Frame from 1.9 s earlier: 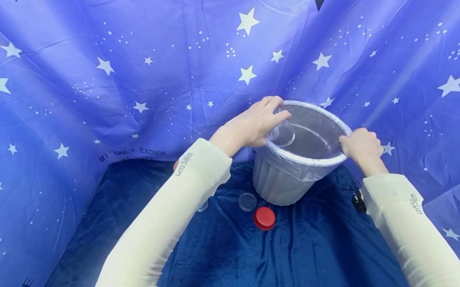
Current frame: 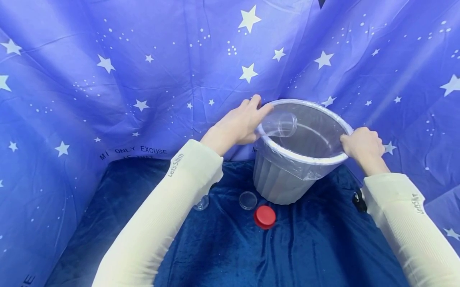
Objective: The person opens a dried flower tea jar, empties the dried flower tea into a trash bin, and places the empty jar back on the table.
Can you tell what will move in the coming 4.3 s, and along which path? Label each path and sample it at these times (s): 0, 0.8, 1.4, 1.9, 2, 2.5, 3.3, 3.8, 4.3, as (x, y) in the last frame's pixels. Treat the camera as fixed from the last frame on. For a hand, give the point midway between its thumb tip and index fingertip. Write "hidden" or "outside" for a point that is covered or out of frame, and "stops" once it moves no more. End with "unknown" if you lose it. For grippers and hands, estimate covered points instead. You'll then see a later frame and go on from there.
clear plastic jar without lid: (277, 124) (275, 120) (268, 118) (258, 117) (254, 116) (241, 114) (217, 115) (202, 119) (183, 125)
left hand: (269, 121) (266, 121) (262, 122) (255, 122) (253, 121) (241, 120) (219, 121) (205, 125) (189, 133)

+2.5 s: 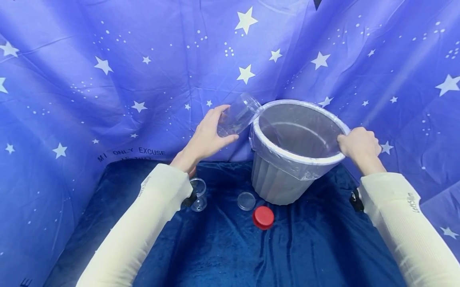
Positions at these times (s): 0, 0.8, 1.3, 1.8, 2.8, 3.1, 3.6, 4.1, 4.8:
clear plastic jar without lid: (239, 115) (214, 115) (199, 120) (181, 126) (166, 149) (157, 152) (153, 164) (154, 175) (154, 181)
left hand: (239, 121) (216, 121) (202, 126) (187, 134) (173, 153) (164, 156) (160, 167) (160, 178) (159, 184)

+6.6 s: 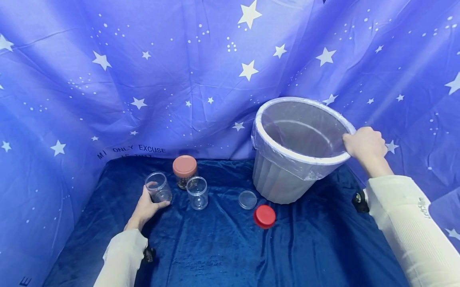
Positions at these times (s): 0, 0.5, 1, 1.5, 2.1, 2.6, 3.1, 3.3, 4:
left hand: (167, 193) (169, 197) (168, 197) (164, 194) (161, 192) (157, 188) (152, 178) (153, 172) (159, 164)
right hand: (363, 137) (363, 137) (362, 137) (357, 136) (358, 135) (362, 131) (369, 124) (366, 119) (322, 114)

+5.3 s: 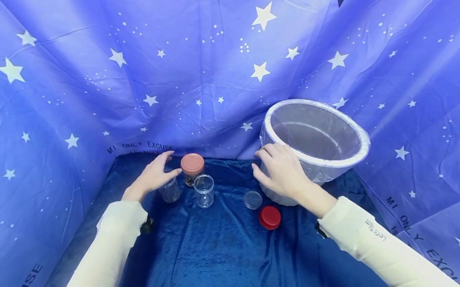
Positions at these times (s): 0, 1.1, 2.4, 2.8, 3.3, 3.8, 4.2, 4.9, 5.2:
flower tea jar with pink lid: (193, 169) (193, 169) (195, 168) (195, 169) (194, 168) (196, 167) (197, 166) (194, 159) (192, 155)
left hand: (182, 160) (188, 167) (196, 164) (195, 167) (194, 169) (196, 168) (198, 166) (198, 157) (196, 153)
right hand: (262, 160) (257, 204) (262, 211) (263, 209) (263, 208) (263, 208) (261, 208) (259, 202) (260, 198)

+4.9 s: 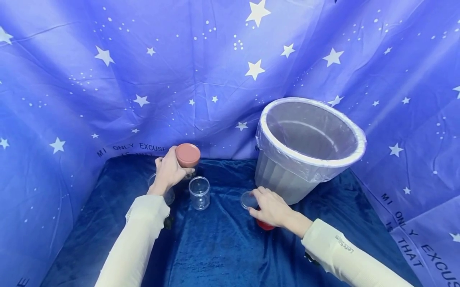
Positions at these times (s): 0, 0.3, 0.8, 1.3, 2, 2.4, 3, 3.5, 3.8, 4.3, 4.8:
flower tea jar with pink lid: (188, 160) (186, 157) (188, 156) (192, 157) (203, 155) (209, 158) (224, 167) (230, 172) (232, 175) (234, 178) (236, 181)
left hand: (192, 159) (190, 154) (193, 152) (199, 153) (210, 153) (216, 156) (231, 165) (237, 171) (238, 174) (240, 176) (243, 180)
right hand: (256, 203) (256, 199) (257, 192) (255, 186) (254, 177) (256, 172) (249, 169) (244, 171) (242, 172) (240, 172) (244, 173)

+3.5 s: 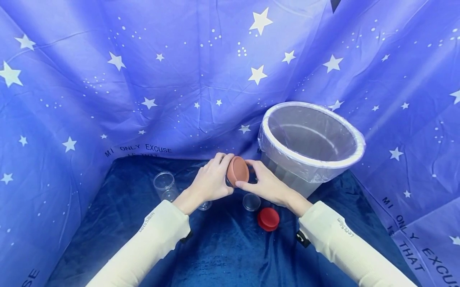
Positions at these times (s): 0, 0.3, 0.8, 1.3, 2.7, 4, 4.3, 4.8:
flower tea jar with pink lid: (233, 172) (235, 175) (237, 178) (238, 180) (239, 189) stops
left hand: (239, 171) (240, 174) (242, 176) (245, 180) (246, 188) (246, 193) (244, 191) (242, 188)

